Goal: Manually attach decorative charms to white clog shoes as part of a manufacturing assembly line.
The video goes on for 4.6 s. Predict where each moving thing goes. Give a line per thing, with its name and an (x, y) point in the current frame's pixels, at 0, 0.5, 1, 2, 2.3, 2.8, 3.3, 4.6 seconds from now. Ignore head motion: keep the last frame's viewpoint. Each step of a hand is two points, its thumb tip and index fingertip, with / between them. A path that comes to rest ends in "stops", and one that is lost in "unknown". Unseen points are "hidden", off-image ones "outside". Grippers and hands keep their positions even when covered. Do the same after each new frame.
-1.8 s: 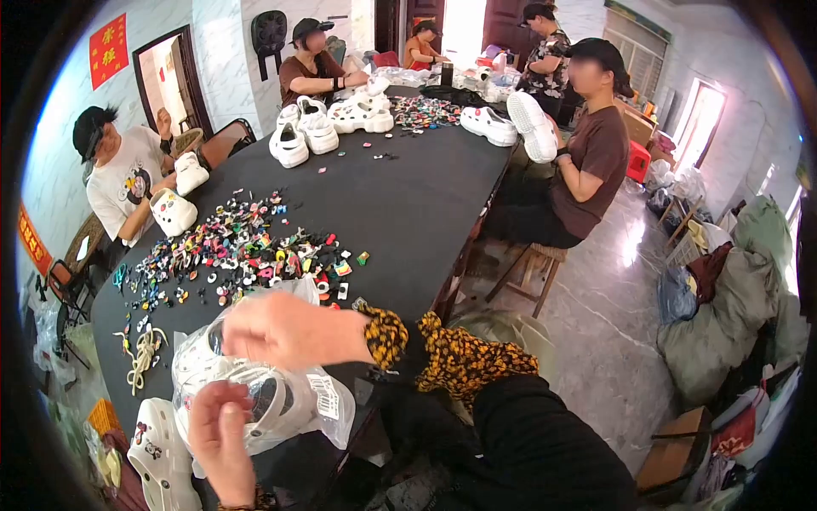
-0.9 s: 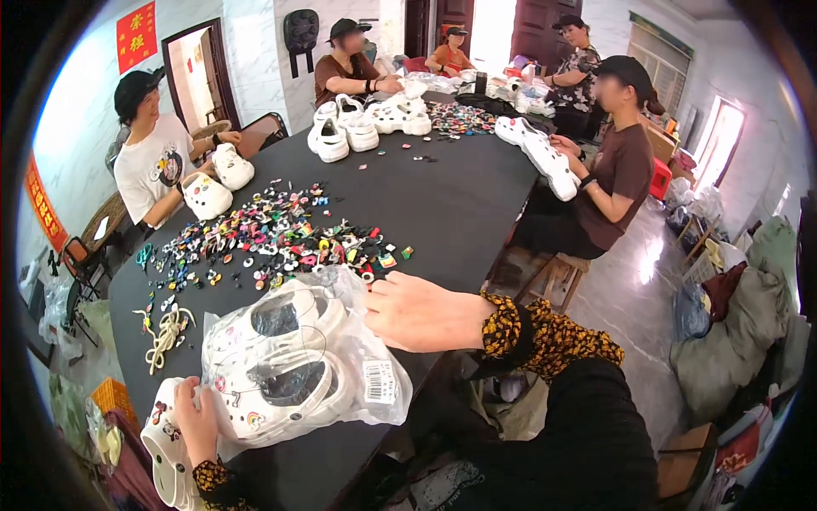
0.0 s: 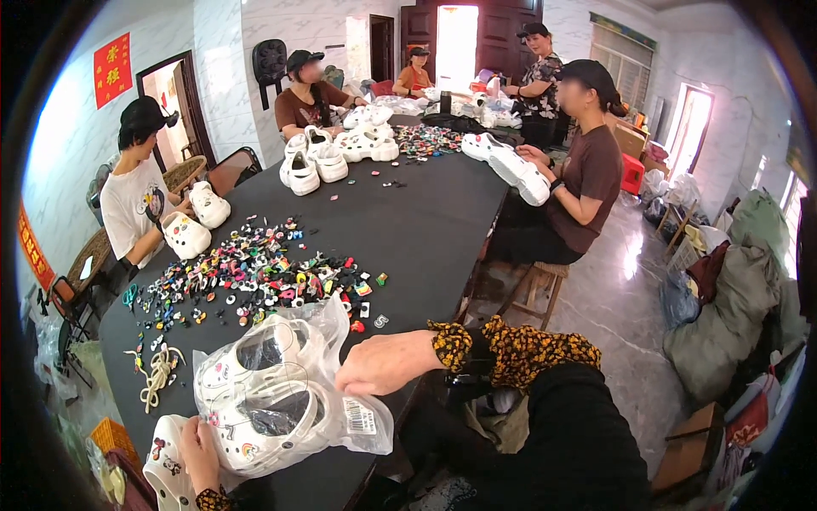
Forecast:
white clog with strawberry and G charms: (258, 359) (258, 359) (258, 359) (244, 365) (243, 366) (244, 364) (243, 364) (279, 351)
white clog with rainbow and Z charms: (271, 424) (271, 424) (271, 424) (267, 429) (269, 430) (268, 430) (272, 429) (323, 429)
left hand: (200, 424)/(198, 419) (200, 424)/(200, 420) (200, 425)/(199, 421) (202, 424)/(202, 421) (202, 425)/(201, 421) (200, 425)/(200, 421) (203, 424)/(203, 422) (183, 411)/(187, 403)
right hand: (353, 396)/(348, 388) (354, 378)/(362, 365) (313, 398)/(295, 394) (301, 390)/(284, 368) (300, 385)/(280, 368) (293, 380)/(283, 371) (291, 383)/(284, 373) (368, 375)/(354, 357)

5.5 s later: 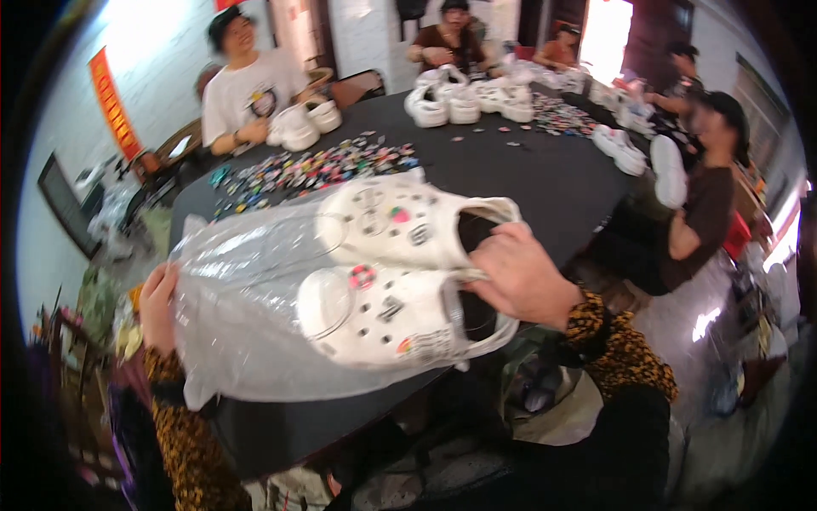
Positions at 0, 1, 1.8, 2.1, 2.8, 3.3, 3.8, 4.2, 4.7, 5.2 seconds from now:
clear plastic bag with barcode: (300, 294) (256, 257) (218, 267) (170, 260) (123, 295) (150, 298) (171, 272) (135, 297) (135, 313) (132, 327)
white clog with strawberry and G charms: (411, 225) (395, 223) (382, 277) (384, 270) (323, 247) (312, 273) (358, 283) (328, 270) (326, 267) (390, 189)
white clog with rainbow and Z charms: (402, 314) (387, 305) (398, 369) (365, 356) (271, 311) (242, 350) (242, 350) (255, 345) (272, 337) (327, 245)
left hand: (170, 269)/(180, 266) (267, 333)/(261, 308) (199, 301)/(204, 285) (157, 279)/(166, 268) (99, 317)/(103, 296) (113, 320)/(121, 292) (189, 304)/(176, 277) (122, 324)/(122, 301) (126, 338)/(121, 318) (117, 353)/(117, 330)
right hand: (475, 286)/(477, 265) (424, 291)/(439, 276) (430, 332)/(437, 312) (439, 322)/(445, 303) (345, 285)/(366, 274) (351, 322)/(317, 263) (352, 295)/(358, 262) (324, 310)/(358, 283) (332, 307)/(357, 290) (390, 213)/(409, 204)

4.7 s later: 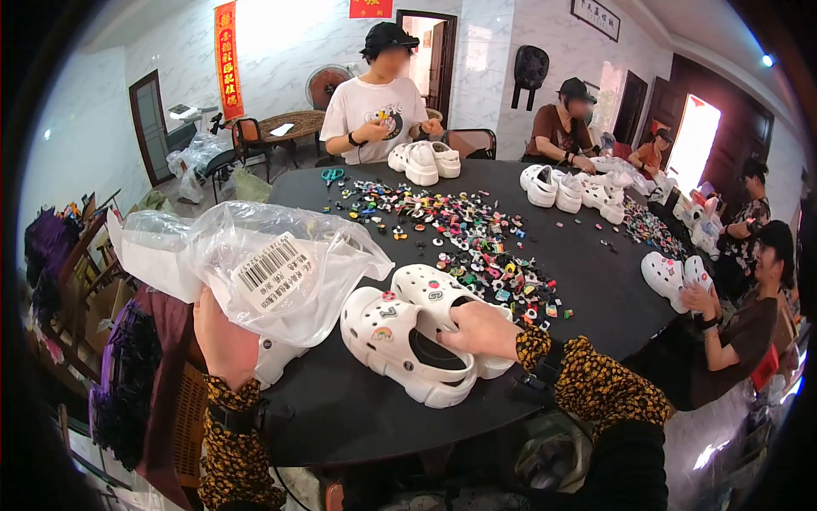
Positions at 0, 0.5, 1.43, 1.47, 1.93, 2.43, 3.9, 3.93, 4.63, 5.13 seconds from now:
clear plastic bag with barcode: (249, 266) (232, 274) (384, 264) (390, 262) (436, 245) (314, 274) (395, 305) stops
white clog with strawberry and G charms: (440, 301) (514, 256) (533, 280) (533, 280) (533, 280) (533, 280) (554, 255) (553, 260) (558, 285) (570, 284)
white clog with rainbow and Z charms: (403, 345) (468, 286) (509, 284) (509, 284) (509, 284) (509, 284) (509, 284) (509, 284) (510, 283) (499, 285)
white clog with panda charm: (274, 358) (274, 358) (274, 358) (274, 358) (279, 328) (196, 323) (295, 296) stops
left hand: (230, 284)/(230, 262) (204, 290)/(214, 269) (401, 331)/(409, 308) (396, 339)/(401, 315) (278, 345)/(262, 340) (183, 323)/(185, 336) (321, 310)/(315, 291) (337, 312)/(331, 292) (548, 284)/(532, 297) (549, 281)/(521, 295)
right hand: (439, 338)/(462, 330) (512, 276)/(526, 274) (492, 289)/(482, 251) (497, 286)/(486, 254) (528, 204)/(523, 190) (420, 290)/(409, 269) (546, 296)/(541, 278) (557, 290)/(553, 274) (584, 293)/(581, 285) (577, 300)/(577, 282)

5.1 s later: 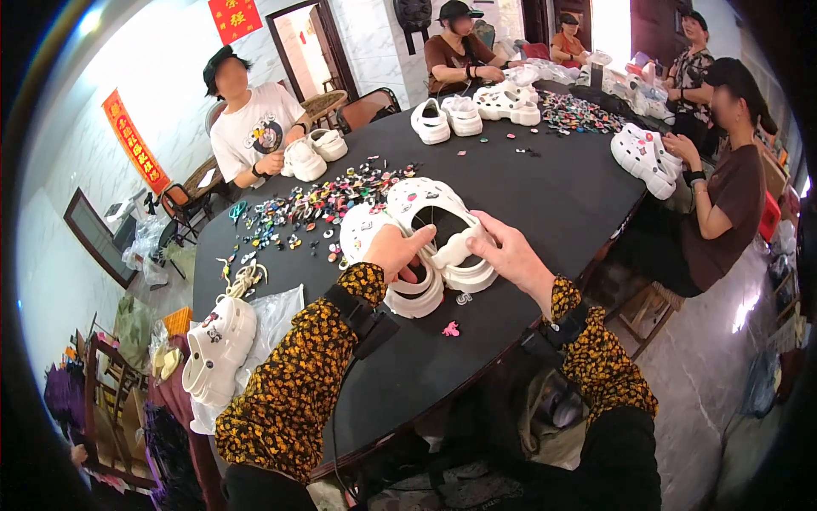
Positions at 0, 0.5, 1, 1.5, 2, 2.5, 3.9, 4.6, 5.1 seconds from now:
white clog with strawberry and G charms: (440, 230) (404, 242) (285, 260) (307, 342) (319, 367) (320, 374) (330, 349) (328, 349) (321, 353)
white clog with rainbow and Z charms: (383, 255) (346, 222) (236, 228) (264, 277) (289, 300) (295, 306) (327, 291) stops
pink charm: (451, 330) (451, 330) (451, 330) (437, 289) (406, 237) hidden hidden hidden hidden
left hand: (430, 231)/(412, 256) (361, 237)/(353, 241) (243, 275)/(249, 265) (255, 332)/(262, 316) (263, 347)/(272, 337) (264, 351)/(280, 335) (309, 345)/(302, 333) (324, 360)/(315, 358) (326, 366)/(317, 359)
right hand: (469, 240)/(471, 216) (444, 290)/(435, 258) (470, 292)/(462, 281) (451, 293)/(444, 289) (411, 232)/(417, 227) (387, 304)/(371, 301) (388, 315)/(378, 308) (395, 324)/(392, 314) (400, 333)/(394, 320)

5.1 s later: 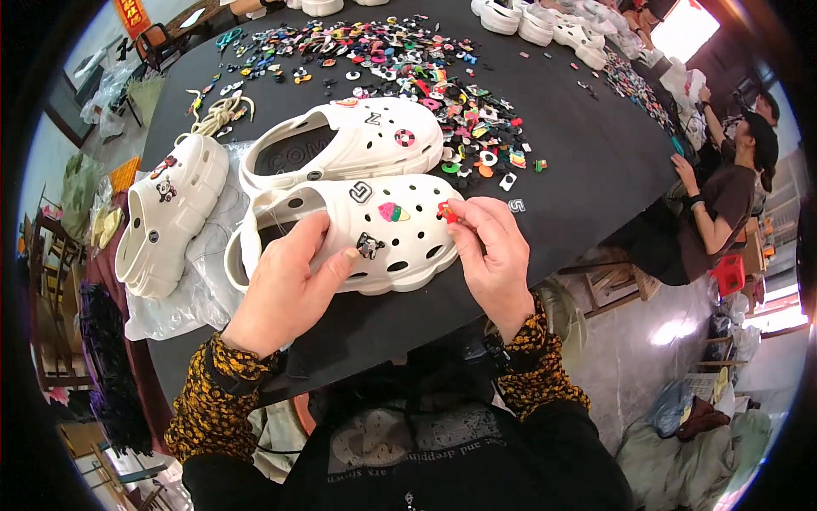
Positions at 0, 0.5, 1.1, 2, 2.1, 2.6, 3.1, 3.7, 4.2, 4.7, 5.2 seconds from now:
red flower charm: (447, 212) (458, 207) (457, 203) (438, 208) (439, 209) (443, 216) (459, 214) (469, 216) (465, 216) (426, 202) (424, 204)
left hand: (346, 255)/(329, 241) (349, 236)/(352, 221) (331, 233)/(335, 219) (318, 238)/(330, 212) (319, 238)/(329, 211) (329, 246)/(336, 221) (338, 245)/(345, 228) (340, 242)/(344, 229) stops
right hand: (453, 227)/(454, 208) (466, 216)/(462, 198) (466, 212)/(461, 198) (449, 219)/(446, 206) (448, 219)/(445, 205) (452, 228)/(450, 213) (468, 223)/(468, 213) (474, 223)/(475, 214) (473, 222)/(473, 213) (446, 214)/(441, 202) (440, 215)/(436, 202)

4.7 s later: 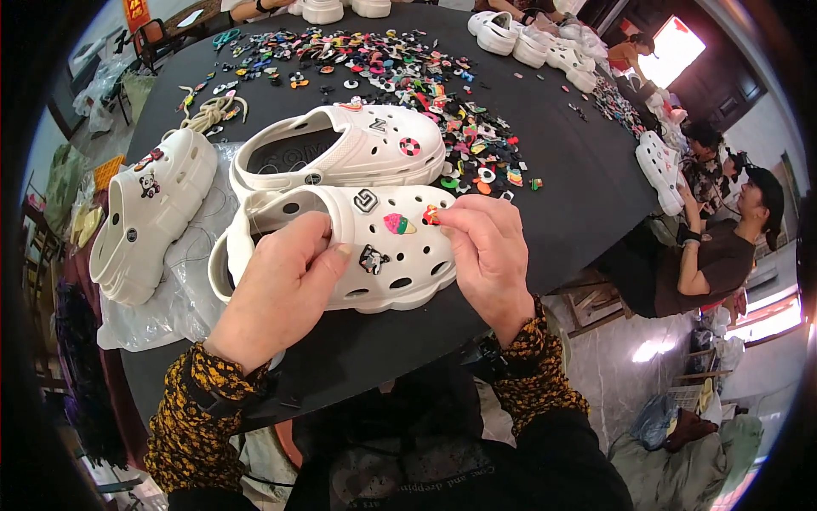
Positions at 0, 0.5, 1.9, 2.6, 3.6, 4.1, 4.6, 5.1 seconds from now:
red flower charm: (431, 216) (428, 218) (453, 200) (435, 214) (431, 221) (439, 213) (430, 218) (429, 218)
right hand: (450, 229)/(449, 216) (443, 231)/(443, 216) (466, 208)/(465, 198) (456, 228)/(450, 214) (446, 238)/(446, 221) (454, 223)/(461, 215) (452, 234)/(448, 219) (451, 237)/(445, 216)

